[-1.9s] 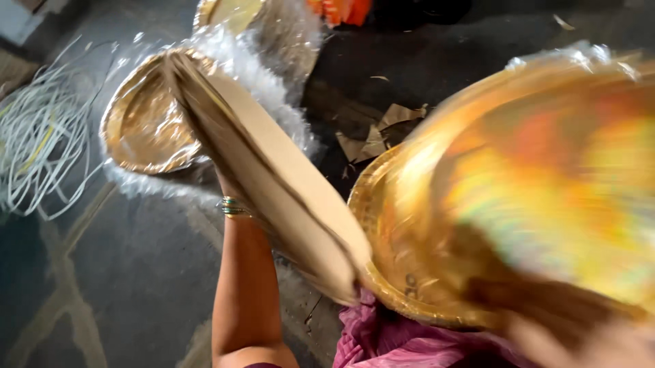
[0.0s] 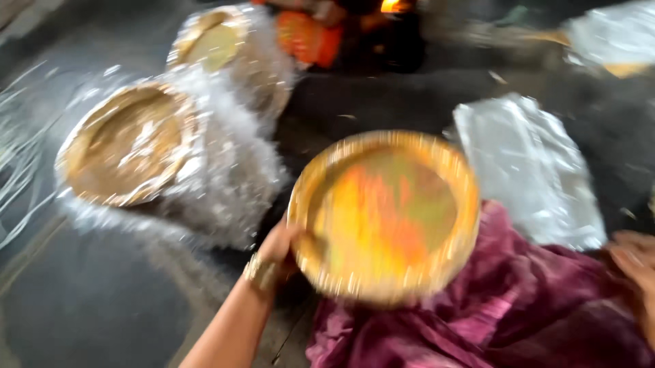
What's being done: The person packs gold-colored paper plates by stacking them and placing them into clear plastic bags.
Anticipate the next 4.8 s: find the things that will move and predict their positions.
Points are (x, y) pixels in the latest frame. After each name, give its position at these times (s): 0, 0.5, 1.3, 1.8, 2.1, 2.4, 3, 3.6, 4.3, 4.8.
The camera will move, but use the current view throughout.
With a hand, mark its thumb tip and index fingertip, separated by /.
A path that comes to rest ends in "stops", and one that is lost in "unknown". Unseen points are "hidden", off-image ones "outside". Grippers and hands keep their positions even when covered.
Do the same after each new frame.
stack of gold paper plates: (383, 217) (414, 246) stops
clear plastic bag: (527, 169) (561, 184) outside (642, 165) outside outside outside (640, 186) (622, 172) (410, 164)
left hand: (309, 229)/(319, 221) (521, 178)/(525, 150) (620, 201)/(614, 143) (528, 144)/(517, 130) (644, 235)/outside (627, 211)/(610, 219) (620, 221)/(611, 217) (608, 196)/(626, 174) (473, 130)/(477, 124) (343, 182)/(354, 170)

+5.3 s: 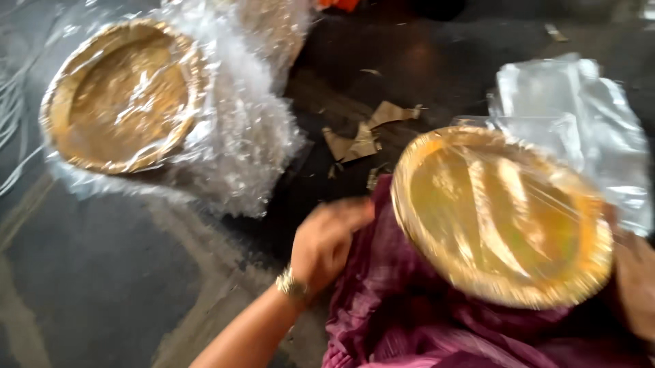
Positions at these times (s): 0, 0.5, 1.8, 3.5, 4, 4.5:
stack of gold paper plates: (501, 217) (512, 234) (515, 273) (440, 248) (282, 239) (352, 264)
clear plastic bag: (501, 199) (524, 225) (542, 229) (433, 260) (287, 245) (361, 261)
left hand: (347, 234)/(369, 212) (444, 173)/(460, 152) (387, 211)/(388, 198) (355, 214)/(332, 202) (244, 272)/(241, 273) (381, 212)/(376, 195)
right hand: (602, 262)/(604, 241) (592, 301)/(608, 248) (628, 327)/(588, 292) unknown

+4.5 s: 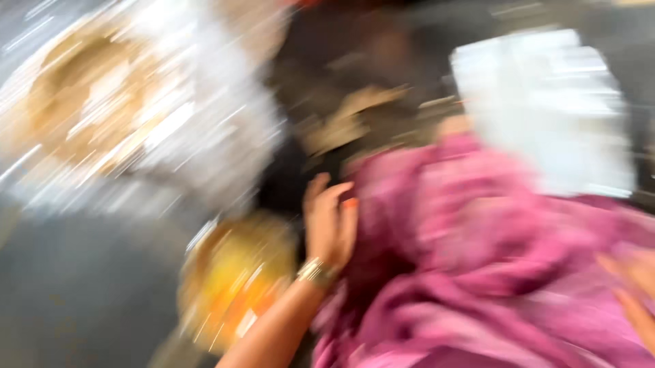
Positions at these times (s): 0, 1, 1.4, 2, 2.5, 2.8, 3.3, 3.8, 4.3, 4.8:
left hand: (350, 203)/(344, 187) (530, 203)/(537, 198) (545, 172)/(600, 167) outside outside outside outside outside outside outside

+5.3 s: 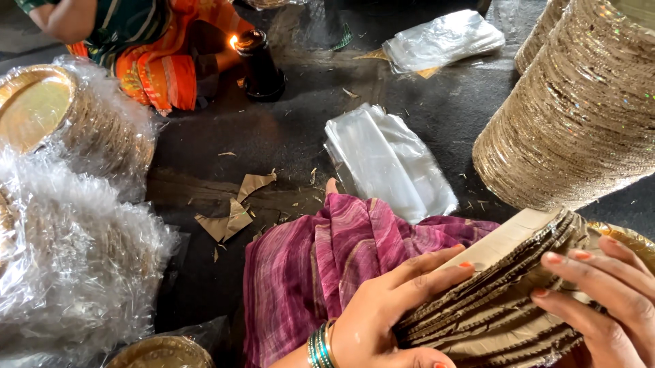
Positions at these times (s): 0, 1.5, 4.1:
stack of gold paper plates: (501, 294) (497, 295) (266, 256)
left hand: outside/(457, 275) (430, 362)/(459, 268) (259, 280)/(268, 268)
right hand: (548, 326)/(546, 288) (544, 329)/(551, 289) (648, 293)/(654, 292)

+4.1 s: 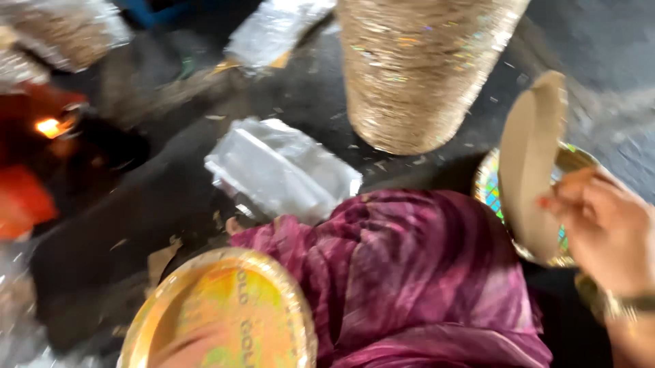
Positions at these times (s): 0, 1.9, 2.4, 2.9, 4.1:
stack of gold paper plates: (220, 327) (239, 367) (237, 348) outside (254, 322)
holographic paper plate: (496, 194) hidden hidden (316, 266) hidden
left hand: (219, 360)/(223, 342) (202, 299)/(167, 280) (141, 335)/(113, 339) outside outside/(141, 355)

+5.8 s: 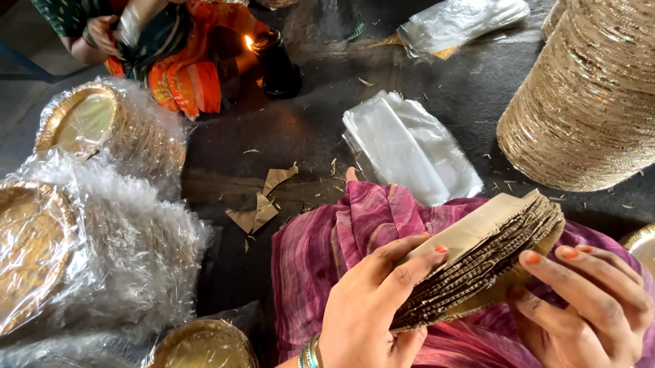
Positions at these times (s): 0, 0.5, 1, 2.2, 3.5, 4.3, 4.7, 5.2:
stack of gold paper plates: (479, 263) (475, 255) (475, 258) (481, 262) (483, 264) (332, 290) (321, 280) (321, 280)
clear plastic bag: hidden hidden hidden hidden hidden (390, 149) (402, 153) (407, 156)
left hand: (421, 320)/(438, 252) (417, 317)/(431, 246) (418, 315)/(432, 248) (418, 321)/(433, 252) (414, 330)/(433, 265) (253, 293)/(247, 277) (363, 160)/(365, 143) (365, 155)/(363, 151)
right hand: (511, 284)/(522, 292) (526, 292)/(522, 288) (510, 288)/(516, 277) (521, 295)/(515, 292) (511, 281)/(506, 262) (436, 173)/(444, 153) (419, 202)/(433, 188) (425, 189)/(434, 168)

